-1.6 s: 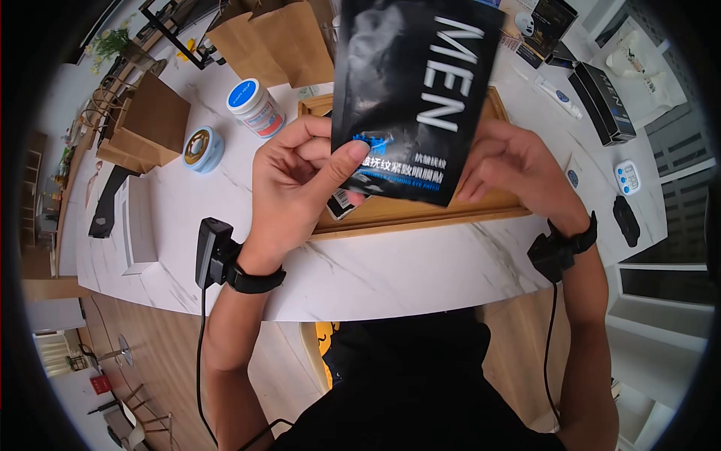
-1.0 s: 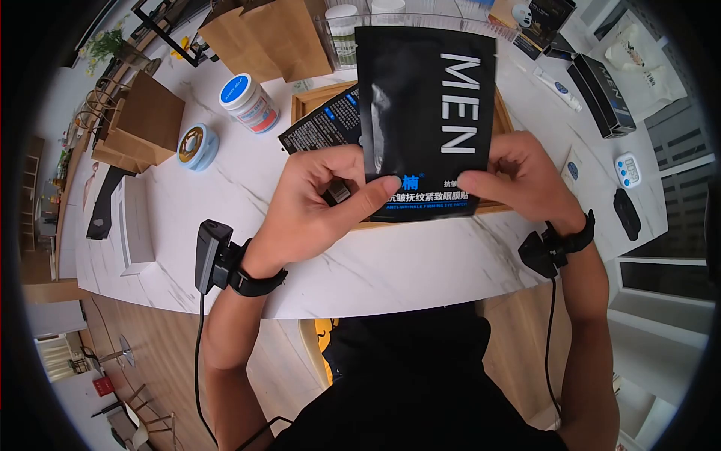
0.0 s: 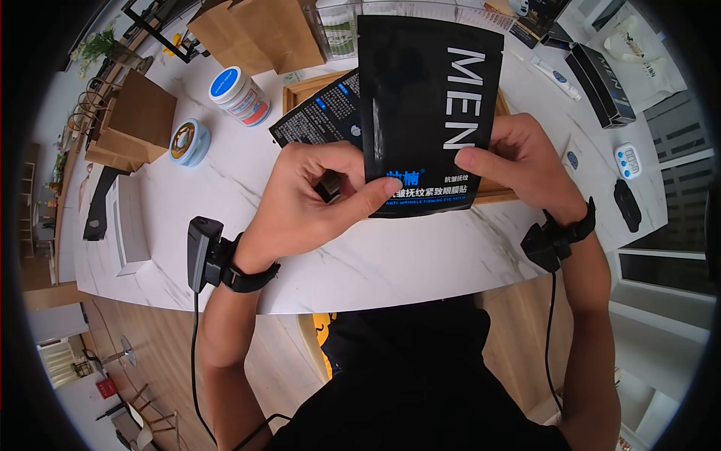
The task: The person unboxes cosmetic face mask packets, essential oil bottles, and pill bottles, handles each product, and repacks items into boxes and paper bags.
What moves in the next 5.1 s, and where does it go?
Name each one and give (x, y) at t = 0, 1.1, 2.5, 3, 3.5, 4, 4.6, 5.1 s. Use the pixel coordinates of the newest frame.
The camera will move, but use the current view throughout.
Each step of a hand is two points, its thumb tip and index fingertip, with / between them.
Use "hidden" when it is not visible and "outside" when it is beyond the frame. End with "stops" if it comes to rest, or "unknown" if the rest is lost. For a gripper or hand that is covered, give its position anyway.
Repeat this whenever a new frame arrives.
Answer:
black MEN eye mask sachet: (427, 116) (433, 113) (537, 44) (517, 49) (519, 75) (519, 78) (529, 86) (515, 54)
black MEN eye mask box: (330, 117) (330, 117) (330, 117) (385, 107) (395, 109) (402, 114) stops
left hand: (390, 187)/(366, 202) (389, 188)/(359, 204) (370, 165)/(314, 70) (368, 173)/(325, 72) (372, 177)/(332, 68) (376, 182)/(340, 71) (381, 189)/(345, 72) (381, 190)/(341, 73)
right hand: (456, 159)/(455, 162) (458, 148)/(454, 148) (544, 66)/(527, 74) (517, 69)/(510, 77) (527, 85)/(522, 88) (544, 82)/(536, 90) (547, 72)/(538, 74) (524, 64)/(513, 78)

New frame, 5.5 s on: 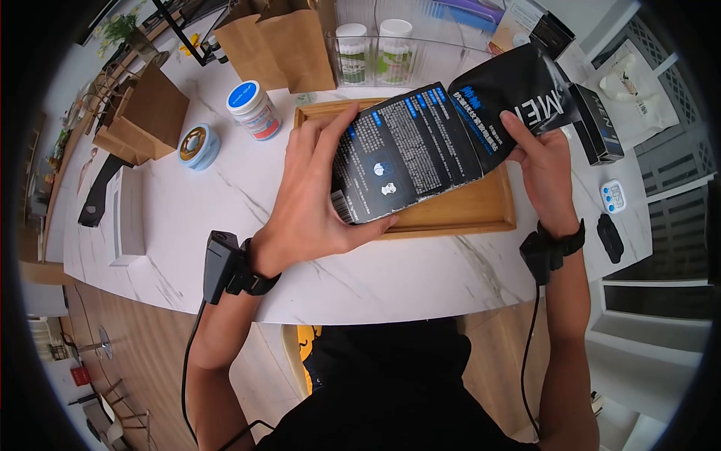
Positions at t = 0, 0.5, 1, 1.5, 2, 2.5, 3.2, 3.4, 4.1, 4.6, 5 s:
black MEN eye mask sachet: (507, 104) (501, 114) (476, 125) hidden hidden hidden hidden hidden hidden hidden hidden
black MEN eye mask box: (406, 152) (408, 155) (405, 152) (403, 151) (406, 145) (406, 147) (400, 144) (399, 142) (402, 131) (396, 130) (406, 152)
left hand: (382, 214)/(357, 106) (380, 215)/(356, 108) (380, 213)/(358, 108) (380, 212)/(357, 108) (384, 210)/(352, 102) (381, 210)/(354, 104) (380, 209)/(350, 105) (385, 207)/(347, 104) (354, 156)/(329, 99) (387, 207)/(336, 94) (367, 210)/(363, 97)
right hand: (507, 114)/(500, 108) (486, 133)/(489, 120) (499, 123)/(491, 113) (472, 142)/(465, 137) (496, 117)/(470, 116) (486, 128)/(473, 113) (474, 152)/(458, 117) (471, 158)/(452, 120) (486, 186)/(470, 127) (528, 131)/(512, 93) (494, 149)/(487, 135)

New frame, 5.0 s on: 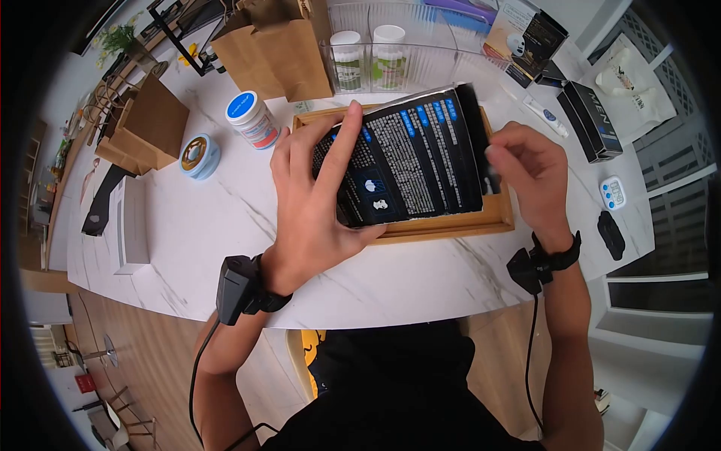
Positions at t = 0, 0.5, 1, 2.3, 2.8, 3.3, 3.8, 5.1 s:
black MEN eye mask box: (401, 158) (402, 170) (385, 131) (406, 157) (403, 157) (349, 123) (413, 154) (607, 123)
left hand: (366, 215)/(357, 106) (364, 212)/(365, 114) (377, 201)/(319, 97) (363, 216)/(366, 109) (367, 213)/(360, 106) (338, 164)/(331, 109) (322, 155)/(382, 160) (374, 191)/(370, 151)
right hand: (488, 151)/(481, 137) (471, 189)/(454, 186) (507, 111)/(466, 118) (483, 160)/(482, 121) (477, 167)/(474, 131) (478, 143)/(463, 114) (467, 184)/(449, 147) (621, 110)/(617, 118)

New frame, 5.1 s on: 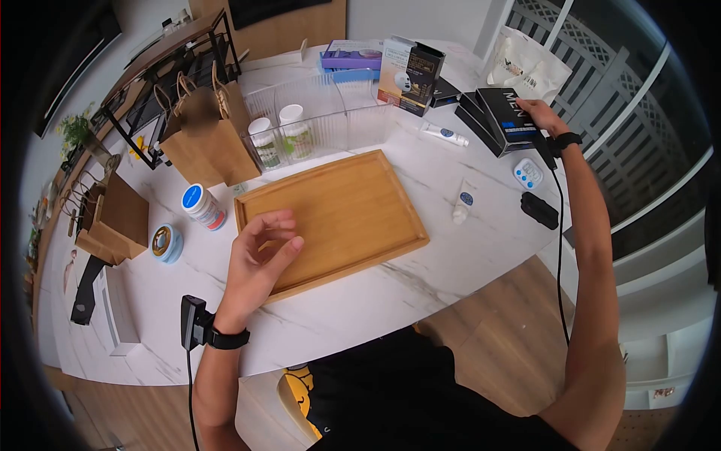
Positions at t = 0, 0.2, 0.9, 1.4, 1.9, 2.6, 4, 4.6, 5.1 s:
small green essential oil bottle: hidden hidden hidden hidden (152, 162) (152, 162) hidden (235, 219) (312, 245)
small white bottle cap: hidden hidden hidden hidden (147, 154) (147, 154) hidden hidden (303, 216)
left hand: (300, 243)/(291, 214) (300, 243)/(295, 220) (299, 244)/(297, 225) (242, 215)/(245, 247) (123, 199)/(128, 215) (183, 251)/(155, 223) (161, 154)/(153, 149) (203, 181)/(209, 198) (302, 230)/(310, 223)
right hand: (515, 97)/(516, 106) (508, 99)/(522, 104) (513, 125)/(521, 114) (403, 168)/(433, 172) (418, 166)/(446, 172) (418, 166)/(444, 173) (422, 169)/(439, 174) (350, 221)/(334, 182) (336, 266)/(297, 212)

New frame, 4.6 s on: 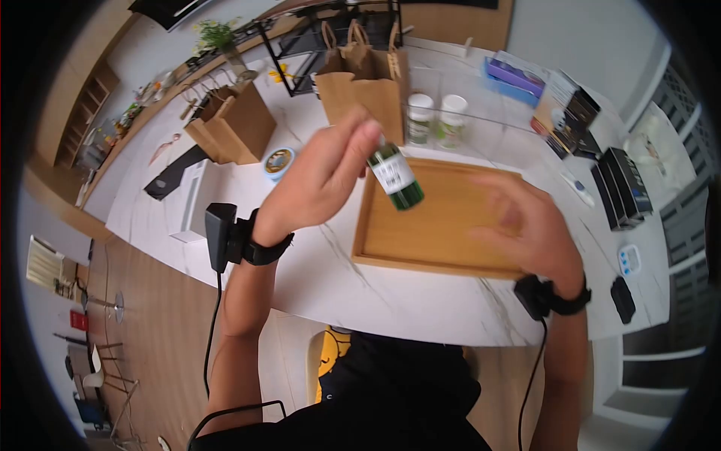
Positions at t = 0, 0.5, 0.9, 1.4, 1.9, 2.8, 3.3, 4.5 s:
small green essential oil bottle: (394, 176) (440, 233) (445, 222) (446, 223) (445, 224) (444, 227) (443, 223) (448, 227)
small white bottle cap: hidden (436, 202) (446, 195) (447, 197) (446, 199) (447, 201) (448, 199) (452, 202)
left hand: (374, 127)/(368, 145) (438, 215)/(444, 212) (445, 243)/(453, 214) (448, 258)/(451, 215) (448, 261)/(449, 218) (445, 266)/(448, 217) (444, 256)/(445, 215) (446, 250)/(454, 217)
right hand: (484, 228)/(485, 186) (447, 262)/(440, 197) (446, 252)/(453, 191) (452, 250)/(458, 193) (448, 251)/(455, 194) stops

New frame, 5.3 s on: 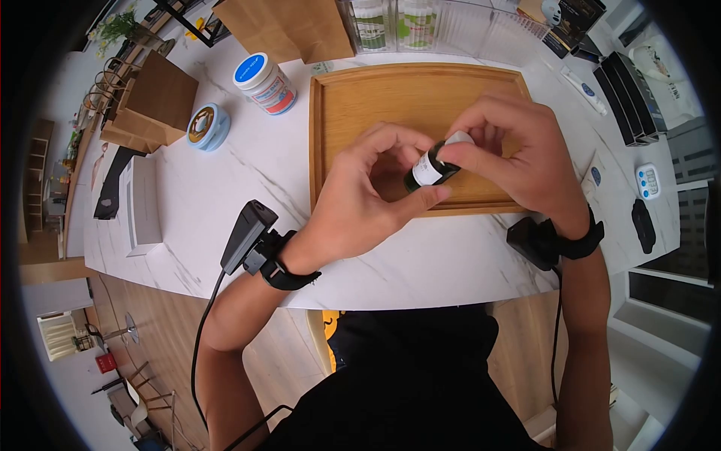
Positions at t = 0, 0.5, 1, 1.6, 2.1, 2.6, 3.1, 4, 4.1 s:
small green essential oil bottle: (433, 167) (433, 160) (434, 159) (433, 153) (434, 155) (432, 157) (431, 157) (412, 144) (413, 148)
small white bottle cap: (460, 141) (456, 136) (460, 133) (457, 121) (465, 122) (510, 68) (476, 117) (461, 106) (457, 112)
left hand: (438, 190)/(435, 151) (437, 181)/(440, 147) (437, 182)/(441, 143) (435, 181)/(440, 131) (436, 181)/(444, 131) (436, 186)/(432, 111) (436, 185)/(414, 113) (424, 172)/(414, 119) (425, 173)/(417, 123)
right hand: (455, 156)/(459, 141) (457, 156)/(444, 129) (460, 145)/(451, 121) (461, 134)/(448, 113) (464, 139)/(451, 121) (505, 80)/(488, 55) (469, 125)/(455, 101) (459, 124)/(463, 94) (456, 130)/(458, 100)

